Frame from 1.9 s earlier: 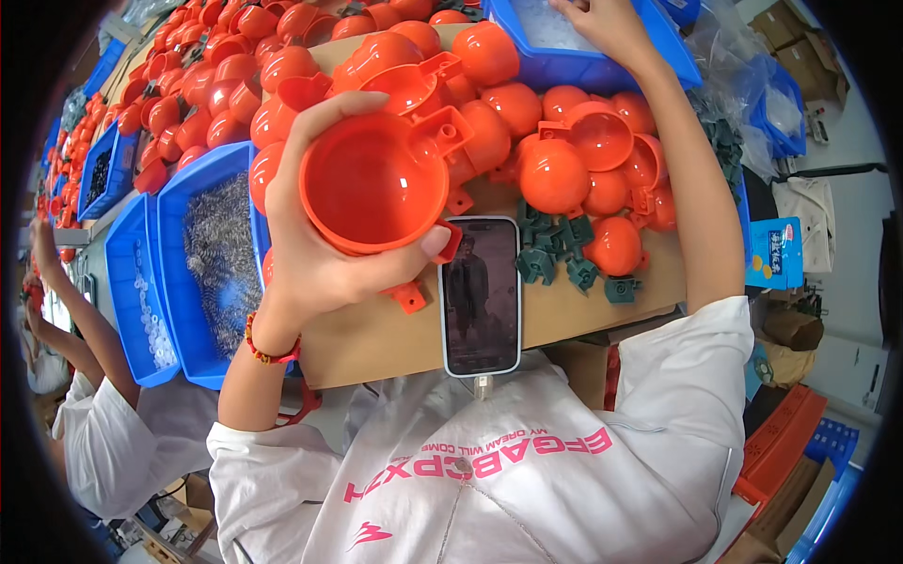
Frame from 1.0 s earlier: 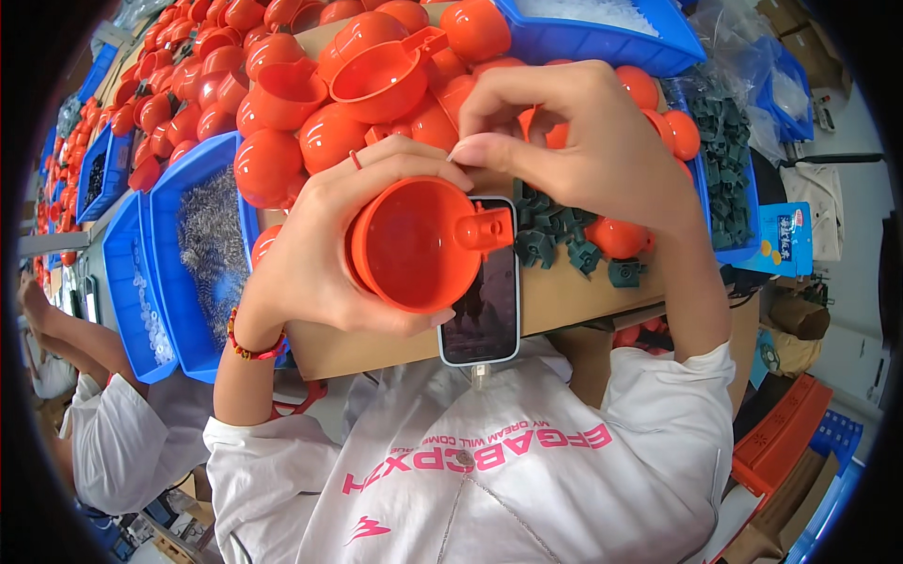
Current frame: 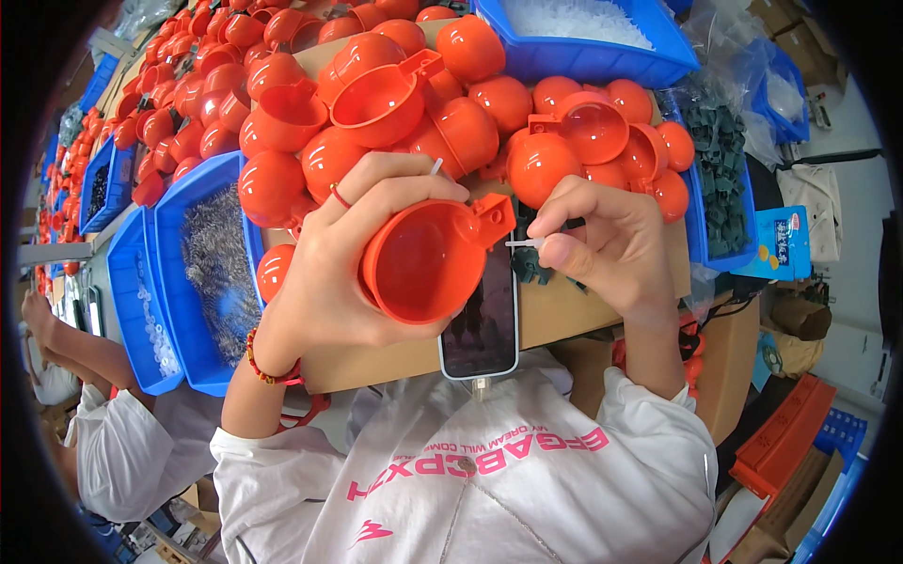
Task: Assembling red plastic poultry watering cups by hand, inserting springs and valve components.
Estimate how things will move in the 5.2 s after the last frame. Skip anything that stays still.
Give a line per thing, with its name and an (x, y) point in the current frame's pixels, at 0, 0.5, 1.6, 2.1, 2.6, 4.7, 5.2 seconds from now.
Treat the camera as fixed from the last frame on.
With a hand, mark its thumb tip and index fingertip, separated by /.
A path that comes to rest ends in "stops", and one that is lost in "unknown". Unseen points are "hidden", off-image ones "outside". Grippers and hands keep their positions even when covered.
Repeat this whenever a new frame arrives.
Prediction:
nested pair of red plastic cups: (425, 261) (429, 268) (327, 253) (351, 285) (380, 264) (356, 247) (372, 238)
white plastic valve pin: (525, 244) (512, 226) (437, 208) (485, 284) (504, 220) (449, 165) (475, 220)
white plastic valve pin: (437, 166) (443, 172) hidden hidden (517, 159) hidden hidden
left hand: (438, 302)/(453, 201) (441, 311)/(455, 207) (328, 372)/(401, 146) (347, 430)/(410, 128) (440, 378)/(411, 126) (417, 301)/(334, 150) (446, 324)/(377, 136)
right hand: (543, 246)/(536, 232) (522, 236)/(520, 221) (447, 157)/(417, 124) (442, 193)/(456, 174) (528, 186)/(547, 169) (470, 283)/(459, 204) (447, 262)/(462, 193)

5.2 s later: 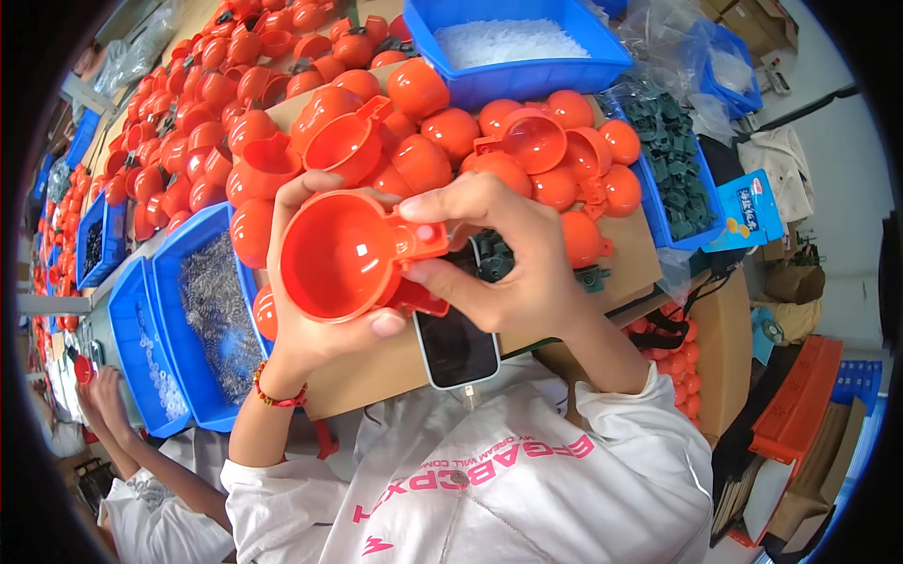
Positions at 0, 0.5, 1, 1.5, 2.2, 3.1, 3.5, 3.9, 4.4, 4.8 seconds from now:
nested pair of red plastic cups: (343, 257) (282, 227) (54, 352) (81, 405) (101, 413) (202, 214) (204, 218) (214, 206) (276, 221) (415, 340)
white plastic valve pin: (425, 233) (353, 179) (155, 266) (65, 339) (80, 353) (233, 160) (235, 164) hidden hidden hidden
white plastic valve pin: hidden hidden hidden (106, 351) (136, 360) (270, 184) (271, 184) hidden hidden hidden
left hand: (408, 318)/(341, 176) (341, 255)/(283, 160) unknown
right hand: (407, 271)/(407, 211) (552, 221)/(554, 176) (238, 338)/(217, 332) (230, 321)/(208, 317) (184, 329)/(185, 323) outside (518, 10)/(510, 11) (486, 30)/(486, 23) (510, 17)/(515, 2) outside/(522, 3)

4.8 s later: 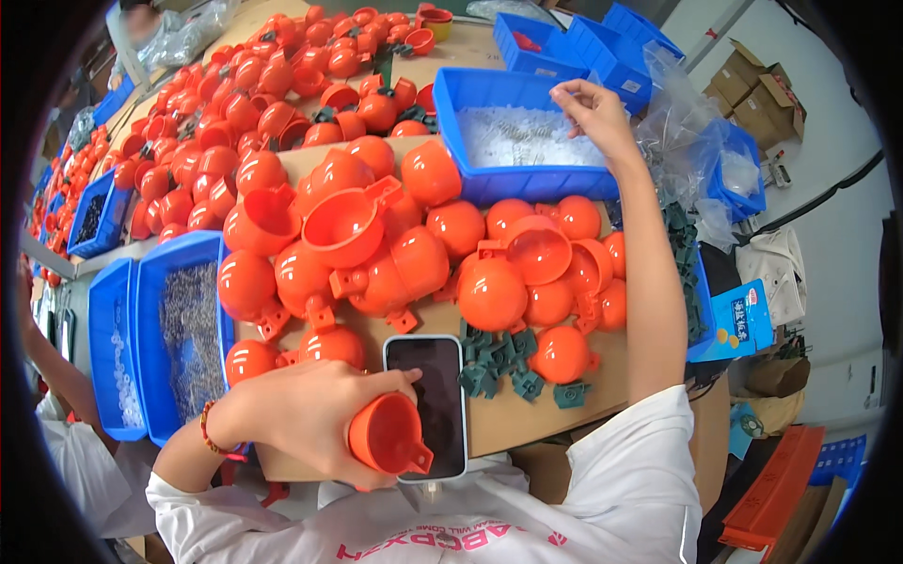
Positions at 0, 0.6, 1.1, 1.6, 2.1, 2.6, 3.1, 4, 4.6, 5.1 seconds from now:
nested pair of red plastic cups: (387, 433) (341, 385) (328, 365) (292, 351) (300, 357) (295, 366) (300, 346) (318, 370) (274, 311) (253, 312)
white plastic valve pin: hidden (411, 393) (408, 372) (388, 369) (399, 362) (393, 387) (393, 329) (415, 378) (363, 284) (336, 269)
white plastic valve pin: hidden hidden hidden (342, 427) (347, 429) (352, 432) (365, 393) (377, 435) hidden hidden
metal coil spring: hidden hidden (513, 144) (324, 252) (313, 261) (354, 296) (393, 327) (419, 379) (367, 278) (340, 258)
metal coil spring: hidden hidden hidden hidden (310, 260) (338, 267) (349, 277) (367, 295) hidden hidden
left hand: (386, 486)/(408, 413) (365, 442)/(356, 350) (358, 448)/(353, 319) (316, 469)/(329, 294) (336, 466)/(326, 289) (324, 480)/(330, 309) (351, 404)/(315, 284) (359, 442)/(346, 310) (341, 383)/(289, 241) (312, 393)/(223, 213)
right hand: (552, 90)/(551, 94) (499, 139)/(490, 133) (502, 115)/(488, 111) (349, 248)/(319, 243) (294, 251)/(316, 273) (340, 204)/(356, 212) (414, 331)/(459, 307) (402, 280)/(375, 259) (459, 337)/(424, 320) (401, 359)/(370, 358)

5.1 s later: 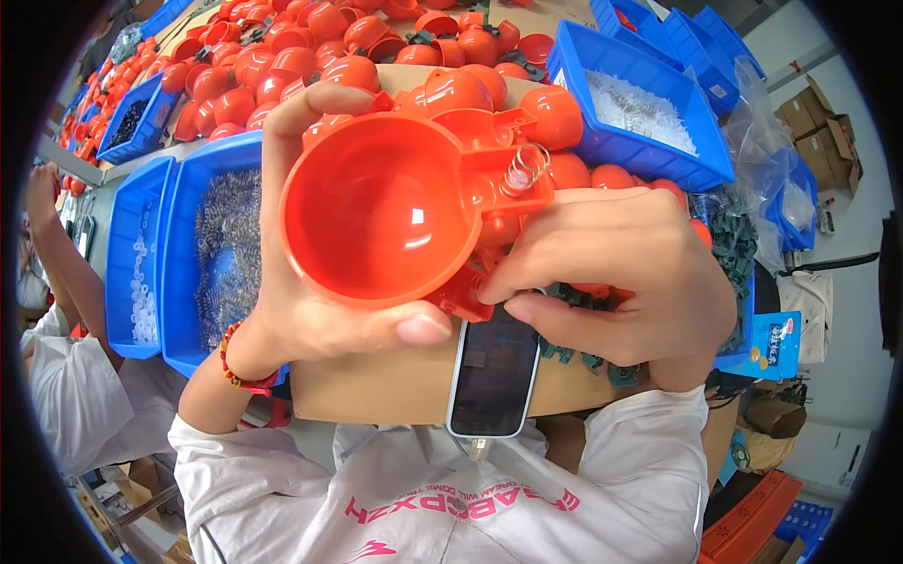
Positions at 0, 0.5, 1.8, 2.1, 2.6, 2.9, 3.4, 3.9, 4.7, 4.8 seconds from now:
nested pair of red plastic cups: (381, 209) (362, 195) (454, 315) (448, 301) (440, 291) (437, 272) (449, 295) (462, 310) (461, 295) (469, 307)
white plastic valve pin: (516, 179) (499, 160) (559, 279) (563, 246) (555, 233) (550, 216) (562, 252) (575, 276) (563, 269) (565, 289)
white plastic valve pin: hidden hidden hidden (520, 382) (513, 369) (510, 353) (513, 377) (518, 393) (510, 377) (507, 388)
metal coil spring: (525, 168) (510, 149) (568, 279) (575, 242) (567, 231) (564, 213) (575, 249) (587, 273) (572, 267) (573, 289)
metal coil spring: hidden hidden hidden (525, 384) (520, 370) (516, 355) (520, 378) (524, 394) (516, 379) (512, 389)
dark green valve cap: (561, 344) (561, 344) (561, 344) (561, 344) (561, 344) (602, 370) (537, 433) (547, 425) (603, 401) (606, 397)
left hand: (461, 325)/(343, 88) (430, 308)/(335, 81) (478, 431)/(418, 268) (479, 412)/(398, 251) (476, 379)/(407, 169) (477, 367)/(400, 142) (465, 403)/(451, 198) (473, 421)/(465, 211) (462, 429)/(485, 183) (464, 434)/(505, 206)
right hand: (531, 300)/(508, 293) (508, 300)/(481, 293) (512, 377)/(532, 359) (566, 356)/(568, 324) (554, 352)/(578, 330) (591, 356)/(612, 366) (528, 423)/(558, 431) (542, 404)/(565, 414) (640, 400)/(595, 357) (630, 406)/(599, 354)

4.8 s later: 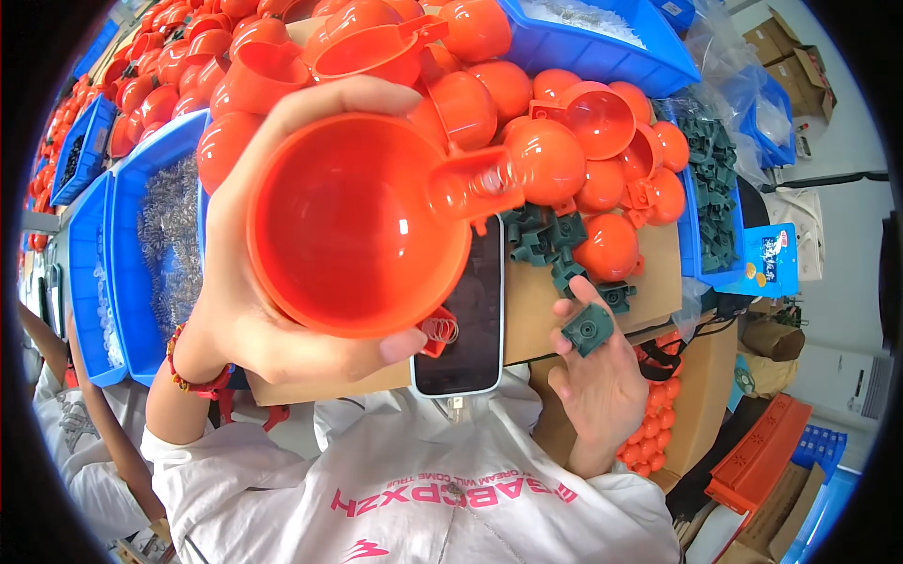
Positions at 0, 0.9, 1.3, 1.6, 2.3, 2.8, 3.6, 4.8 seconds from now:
nested pair of red plastic cups: (360, 226) (406, 319) (403, 317) (407, 318) (362, 266) (366, 234) (343, 199) (388, 255)
white plastic valve pin: (433, 329) hidden hidden hidden (401, 425) (419, 384) (417, 330) hidden
metal coil spring: (499, 178) (526, 307) hidden hidden hidden hidden hidden hidden
metal coil spring: (440, 329) hidden hidden hidden (409, 428) (428, 385) (429, 326) hidden
dark green valve cap: (588, 329) (572, 305) (553, 291) (548, 295) (552, 278) (521, 233) (491, 157) (496, 224)
dark green valve cap: (617, 296) hidden hidden hidden hidden hidden (617, 322) (528, 348)
left hand: (396, 398)/(393, 96) (416, 423)/(467, 214) (424, 432)/(475, 218) (427, 438)/(475, 218) (348, 444)/(294, 181) (391, 370)/(336, 145) (372, 289)/(308, 115) (442, 348)/(378, 198)
right hand: (621, 337)/(576, 282) (551, 355)/(576, 237) (522, 340)/(536, 235) (517, 337)/(519, 231) (467, 317)/(457, 242) (514, 301)/(562, 158) (597, 297)/(623, 313) (504, 394)/(512, 297)

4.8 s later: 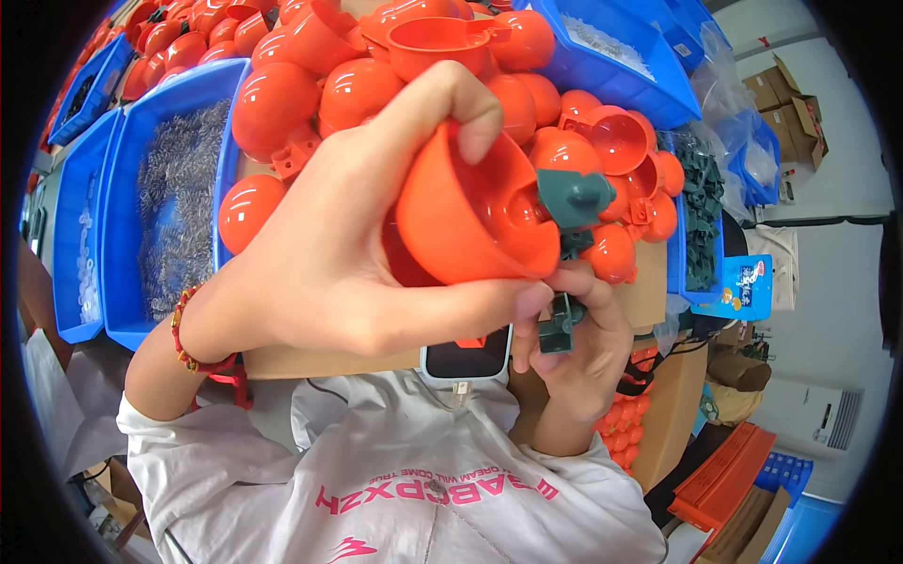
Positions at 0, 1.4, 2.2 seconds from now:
nested pair of red plastic cups: (468, 211) (470, 212) (461, 195)
dark green valve cap: (574, 197) (583, 188) (574, 176)
dark green valve cap: (559, 324) hidden (488, 315)
left hand: (499, 309)/(473, 158) (506, 319)/(461, 158) (509, 260)/(439, 145)
right hand: (530, 370)/(547, 277) (471, 318)/(496, 244) (451, 313)/(456, 266)

